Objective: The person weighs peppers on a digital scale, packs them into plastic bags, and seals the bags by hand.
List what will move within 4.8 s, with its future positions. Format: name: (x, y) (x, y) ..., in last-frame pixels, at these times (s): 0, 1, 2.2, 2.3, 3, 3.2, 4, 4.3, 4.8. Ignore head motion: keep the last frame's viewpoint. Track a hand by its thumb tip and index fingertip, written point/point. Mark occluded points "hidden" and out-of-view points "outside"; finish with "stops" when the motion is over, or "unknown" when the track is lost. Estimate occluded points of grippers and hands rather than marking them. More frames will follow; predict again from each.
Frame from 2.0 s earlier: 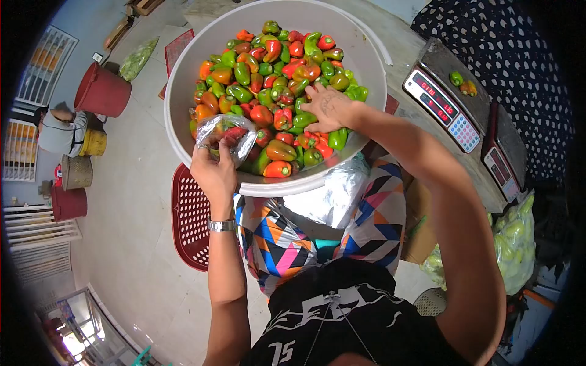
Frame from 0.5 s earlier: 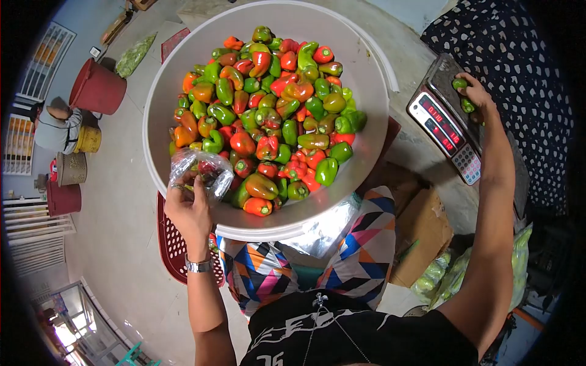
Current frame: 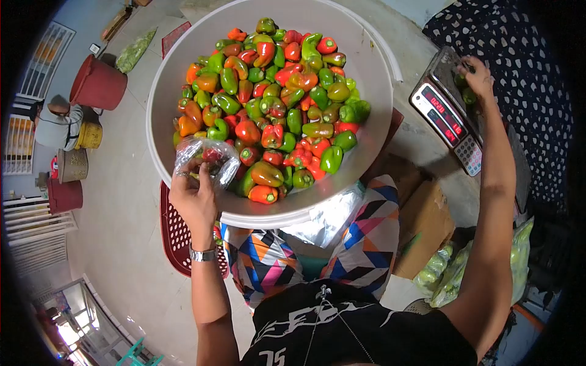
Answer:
clear plastic bag: (208, 161) (208, 163) (210, 162) (210, 162) (224, 147) (256, 125) (272, 145) (281, 146) (291, 136)
handful of orange and green peppers: (469, 94) (469, 94) (477, 98) (477, 97) (483, 105) (456, 107) (296, 161) (292, 142) (307, 132)
left hand: (203, 165)/(199, 161) (203, 166)/(195, 155) (205, 164)/(200, 157) (204, 165)/(200, 158) (220, 157)/(208, 136) (249, 143)/(237, 113) (273, 168)/(271, 132) (287, 162)/(278, 129) (283, 149)/(281, 110)
right hand: (459, 67)/(464, 59) (368, 205)/(388, 184) (464, 93)/(484, 98) (465, 94)/(486, 102) (492, 93)/(483, 91) (482, 98)/(457, 83) (278, 134)/(277, 133) (279, 142)/(282, 131) (297, 149)/(310, 121)

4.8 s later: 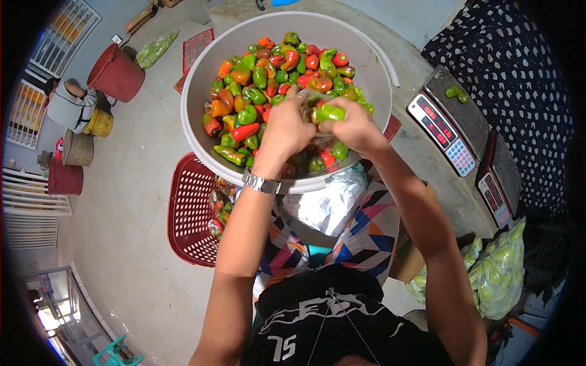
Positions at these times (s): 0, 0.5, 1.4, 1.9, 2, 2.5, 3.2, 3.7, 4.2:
clear plastic bag: (316, 114) (329, 129) (340, 108) (323, 126) (321, 130) (323, 133) (328, 119) (316, 120) (328, 105)
pair of small green peppers: (457, 93) (457, 93) (447, 80) (334, 118) (330, 121) hidden hidden hidden hidden
left hand: (310, 123)/(310, 95) (318, 128)/(326, 101) (300, 121)/(326, 86) (310, 133)/(317, 99) (309, 131)/(318, 99) (308, 119)/(319, 80) (300, 79)/(265, 83) (262, 77)/(279, 67) (288, 62)/(252, 58)
right hand: (321, 124)/(329, 109) (335, 138)/(342, 133) (443, 81)/(444, 76) (339, 120)/(321, 120) (327, 118)/(315, 121) (335, 126)/(339, 122) (396, 83)/(389, 79) (358, 97)/(366, 85) (393, 60)/(404, 54)

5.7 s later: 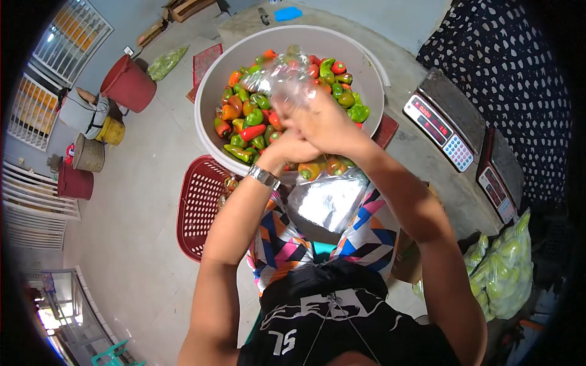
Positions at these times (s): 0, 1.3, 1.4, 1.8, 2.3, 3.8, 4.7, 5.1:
clear plastic bag: (307, 124) (294, 178) (289, 181) (287, 186) (376, 104) (387, 109) (419, 209) (346, 184)
left hand: (334, 143)/(337, 130) (297, 138)/(303, 156) (285, 138)/(291, 158) (283, 163)/(279, 157) (328, 89)/(335, 94) (352, 97)/(354, 97) (365, 150)/(377, 151) (346, 160)/(342, 145)
right hand: (278, 99)/(282, 108) (336, 140)/(344, 136) (339, 130)/(345, 131) (295, 124)/(309, 136) (329, 122)/(325, 146) (350, 123)/(341, 143) (353, 159)/(350, 154) (350, 153)/(351, 148)

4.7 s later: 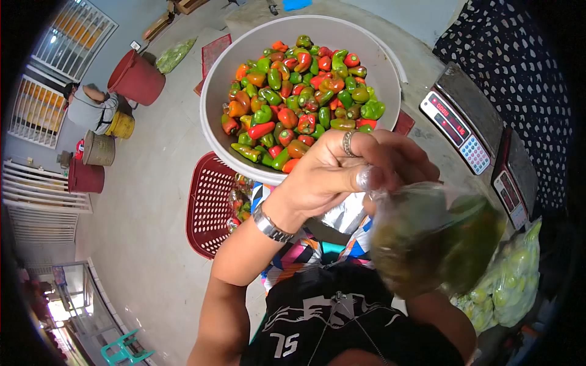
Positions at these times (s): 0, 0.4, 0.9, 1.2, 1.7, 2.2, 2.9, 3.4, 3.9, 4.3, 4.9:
clear plastic bag: (432, 240) (356, 200) (331, 153) (330, 163) (327, 158) (331, 156) (335, 145) (322, 129) (324, 134) stops
left hand: (377, 177)/(392, 177) (357, 174)/(353, 158) (330, 125)/(330, 118) (326, 142)/(329, 140) (322, 136)/(322, 133) (329, 141)/(331, 133) (321, 121)/(319, 119) (318, 117)/(319, 113) (314, 121)/(315, 115) (318, 121)/(319, 118) (320, 119)/(321, 119)
right hand: (364, 173)/(361, 167) (362, 164)/(364, 158) (349, 122)/(343, 117) (350, 141)/(347, 137) (346, 135)/(344, 123) (344, 135)/(347, 145) (338, 126)/(340, 124) (325, 125)/(329, 114) stops

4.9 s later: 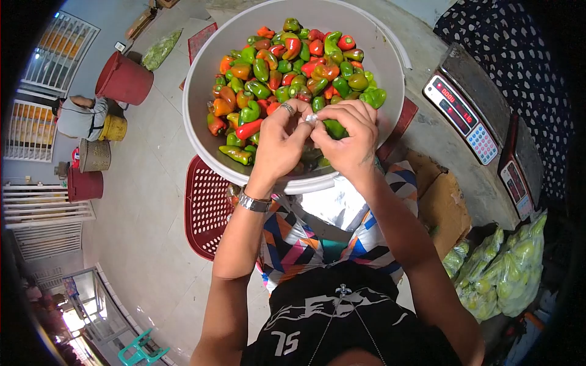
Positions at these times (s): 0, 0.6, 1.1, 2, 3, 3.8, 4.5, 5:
clear plastic bag: (320, 135) (317, 138) (315, 144) (332, 145) (320, 135) (315, 146) (325, 144) (326, 144)
left hand: (311, 120)/(313, 118) (307, 122)/(307, 121) (308, 123)/(309, 120) (317, 127)/(315, 125) (317, 120)/(316, 123) (310, 119)/(314, 123) (320, 121)/(324, 125) (322, 121)/(326, 122)
right hand: (318, 124)/(324, 117) (318, 125)/(318, 115) (316, 127)/(316, 120) (326, 117)/(321, 120) (322, 114)/(324, 113) (321, 130)/(320, 124) (337, 131)/(336, 123) (333, 130)/(321, 116)

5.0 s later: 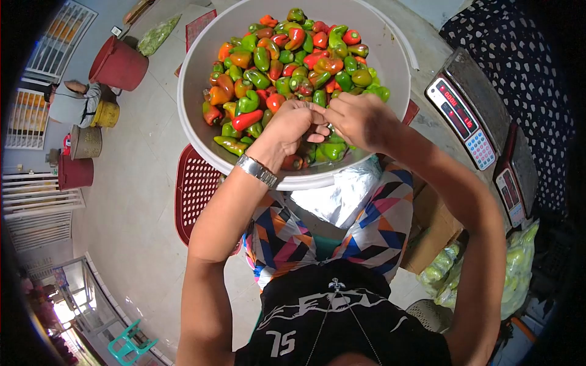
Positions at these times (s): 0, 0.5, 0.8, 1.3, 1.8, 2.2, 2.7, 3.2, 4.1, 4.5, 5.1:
clear plastic bag: (328, 140) (326, 141) (326, 141) (326, 144) (322, 142) (331, 134) (325, 136) (334, 128) (339, 130) (339, 130) (334, 120)
left hand: (325, 116)/(329, 117) (323, 115)/(330, 121) (322, 117)/(328, 123) (326, 122)/(331, 125) (332, 116)/(330, 126) (331, 111)/(333, 119) (331, 112)/(334, 121) (331, 109)/(333, 108) (332, 114)/(333, 110) (331, 115)/(331, 112) (348, 128)/(335, 87)
right hand: (336, 126)/(324, 111) (337, 121)/(341, 120) (335, 121)/(335, 116) (331, 132)/(343, 127) (331, 125)/(338, 116) (347, 118)/(356, 115) (333, 119)/(339, 112) (345, 112)/(351, 109) (342, 109)/(342, 107) (346, 111)/(346, 109) (342, 104)/(341, 104)

